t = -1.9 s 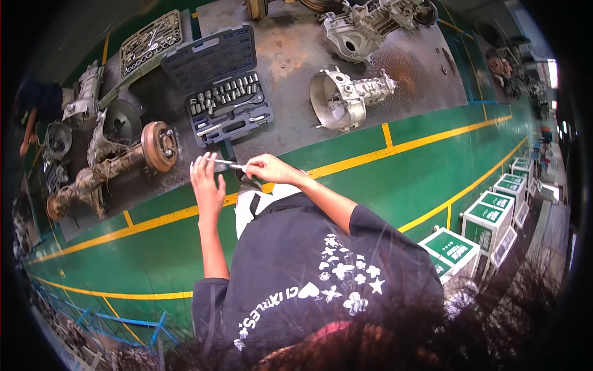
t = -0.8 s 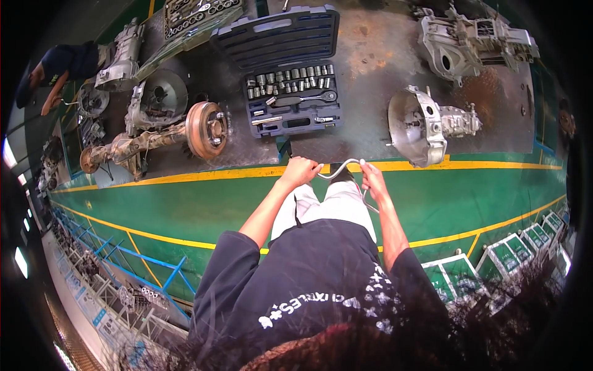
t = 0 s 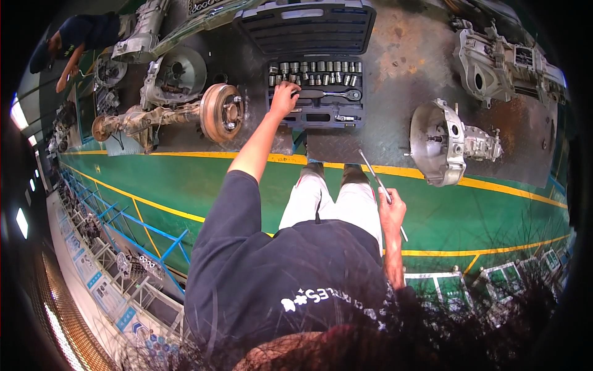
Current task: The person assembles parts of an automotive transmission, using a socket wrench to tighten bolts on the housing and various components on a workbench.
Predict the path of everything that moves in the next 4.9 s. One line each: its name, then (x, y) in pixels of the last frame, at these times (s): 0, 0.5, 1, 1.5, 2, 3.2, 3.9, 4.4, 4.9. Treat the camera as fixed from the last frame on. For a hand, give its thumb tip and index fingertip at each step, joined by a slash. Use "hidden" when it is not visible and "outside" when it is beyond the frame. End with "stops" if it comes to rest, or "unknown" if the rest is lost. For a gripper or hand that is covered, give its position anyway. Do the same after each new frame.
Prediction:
bent chrome speed handle wrench: (380, 183) (395, 159) (404, 109) (393, 108) stops
small chrome socket: hidden hidden hidden (281, 87) (288, 173) (265, 193) (282, 195) (277, 191) (277, 218)
left hand: (296, 94)/(298, 87) (289, 93)/(290, 85) (292, 95)/(292, 85) (285, 91)/(282, 82) (283, 168)/(294, 169) (262, 188)/(267, 188) (275, 187)/(280, 185) (272, 183)/(278, 183) (281, 226)/(287, 217)
right hand: (382, 190)/(384, 194) (403, 176)/(396, 183) (411, 118)/(401, 118) (387, 116)/(394, 115) (356, 116)/(361, 108) (326, 94)/(324, 82) (325, 94)/(319, 78) (322, 98)/(320, 85) (318, 220)/(318, 211)

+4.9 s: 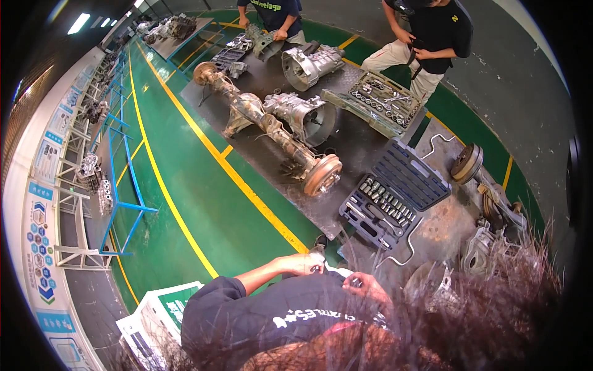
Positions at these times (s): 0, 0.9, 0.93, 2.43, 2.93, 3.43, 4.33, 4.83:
small chrome socket: (315, 269) hidden hidden (292, 251) (292, 249) (293, 247) (297, 247) (303, 256)
left hand: (315, 276)/(322, 273) (321, 273)/(321, 269) (318, 273)/(318, 269) (297, 259)/(307, 245) (297, 256)/(308, 243) (296, 255)/(309, 244) (301, 255)/(312, 246) (308, 260)/(311, 255)
right hand: (345, 287)/(347, 282) (333, 281)/(336, 275) (333, 282)/(336, 276) (351, 291)/(354, 290) (347, 302)/(351, 297) (345, 314)/(350, 308) (346, 317)/(351, 313) (343, 322)/(345, 321)

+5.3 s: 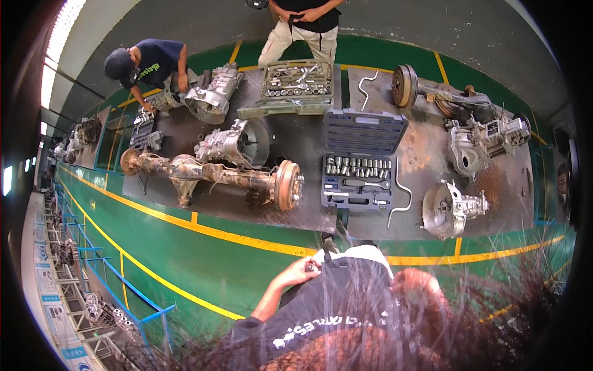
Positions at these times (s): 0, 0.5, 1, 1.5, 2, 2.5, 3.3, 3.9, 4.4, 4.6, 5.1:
small chrome socket: (312, 266) (317, 240) (344, 262) hidden hidden hidden (314, 220) (432, 237) (469, 241) (463, 236) (453, 217)
black-handled ratchet wrench: (366, 184) (366, 184) (366, 184) (366, 184) (356, 176) (356, 170) (371, 199) (463, 281) (489, 289) (494, 277) (500, 262)
left hand: (318, 273)/(317, 265) (315, 240)/(317, 239) (336, 259)/(341, 258) (335, 261)/(340, 258) (325, 245)/(329, 242) (310, 267)/(315, 266) (310, 214)/(319, 214) (430, 232)/(435, 232) (468, 236)/(472, 241) (465, 233)/(465, 235) (456, 217)/(450, 216)
right hand: (392, 291)/(395, 285) (379, 202)/(380, 201) (355, 177)/(349, 183) (362, 184)/(360, 183) (362, 166)/(358, 168) (364, 165)/(358, 164) (369, 221)/(363, 213) (437, 274)/(434, 281) (468, 285)/(465, 292) (474, 277)/(472, 283) (485, 267)/(484, 271)

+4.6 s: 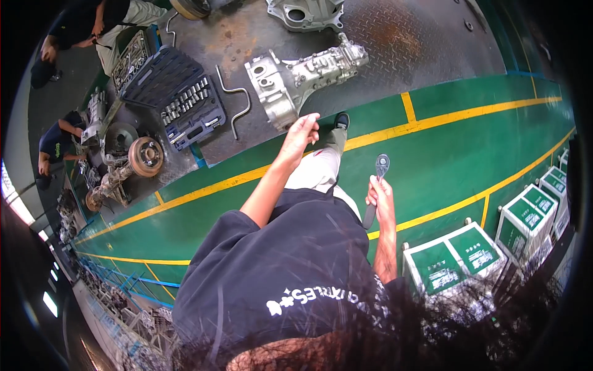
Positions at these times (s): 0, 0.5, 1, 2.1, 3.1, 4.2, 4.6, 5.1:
small chrome socket: (312, 123) (313, 97) (310, 95) (311, 92) (311, 92) (395, 83) (442, 88) (440, 81)
black-handled ratchet wrench: (376, 190) (415, 150) (441, 136) (457, 129) (454, 136) (476, 111) (519, 106) (532, 110)
left hand: (312, 117)/(321, 118) (318, 95)/(308, 97) (314, 91)/(306, 96) (316, 88)/(311, 97) (316, 90)/(310, 98) (387, 82)/(384, 66) (445, 87)/(441, 80) (434, 71)/(436, 80)
right hand: (375, 177)/(374, 187) (408, 154)/(408, 160) (426, 145)/(429, 150) (444, 137)/(448, 141) (443, 142)/(446, 147) (444, 109)/(439, 115) (467, 83)/(469, 108) (466, 88)/(461, 106)

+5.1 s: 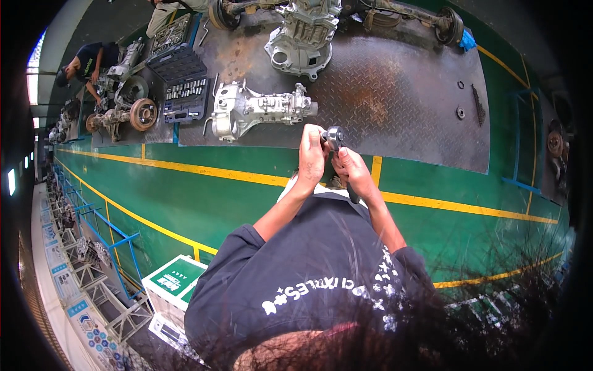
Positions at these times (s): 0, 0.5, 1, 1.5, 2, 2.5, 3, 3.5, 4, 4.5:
small chrome socket: (324, 137) (322, 139) (314, 134) (304, 136) (293, 139) (282, 141) (278, 146) (274, 151) (269, 156) (285, 153)
black-handled ratchet wrench: (344, 164) (343, 157) (333, 167) (321, 164) (303, 163) (307, 171) (314, 168) (315, 167) (336, 166) (316, 171)
left hand: (318, 127)/(323, 136) (316, 127)/(321, 141) (303, 121)/(312, 130) (295, 129)/(297, 156) (277, 129)/(281, 124) (270, 125)/(272, 111) (276, 121)/(284, 106) (284, 120)/(287, 103) (263, 123)/(281, 102) (274, 124)/(279, 101)
right hand: (344, 148)/(341, 166) (339, 152)/(340, 161) (331, 146)/(328, 166) (313, 161)/(325, 173) (308, 141)/(305, 164) (307, 146)/(308, 171) (307, 151)/(316, 170) (312, 151)/(320, 171) (342, 160)/(342, 181) (318, 163)/(324, 182)

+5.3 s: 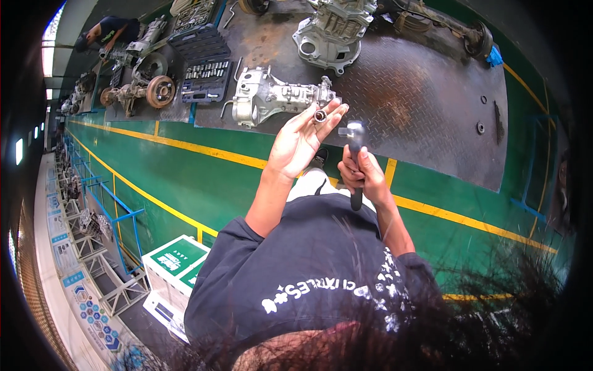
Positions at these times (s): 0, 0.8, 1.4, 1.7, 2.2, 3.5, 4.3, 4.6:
small chrome socket: (320, 116) (322, 130) (339, 139) (342, 142) (345, 145) (343, 148) (351, 130) (346, 129)
left hand: (310, 105)/(329, 102) (317, 112)/(336, 110) (339, 109)/(353, 114) (339, 111)/(350, 114) (351, 123)/(356, 126) (351, 123)/(361, 127) (351, 113)/(359, 109) (346, 110)/(343, 123)
right hand: (367, 146)/(359, 170) (370, 137)/(362, 160) (363, 153)/(360, 174) (361, 160)/(357, 177) (366, 148)/(356, 176) (364, 154)/(365, 172) (373, 133)/(360, 161) (364, 138)/(357, 161)

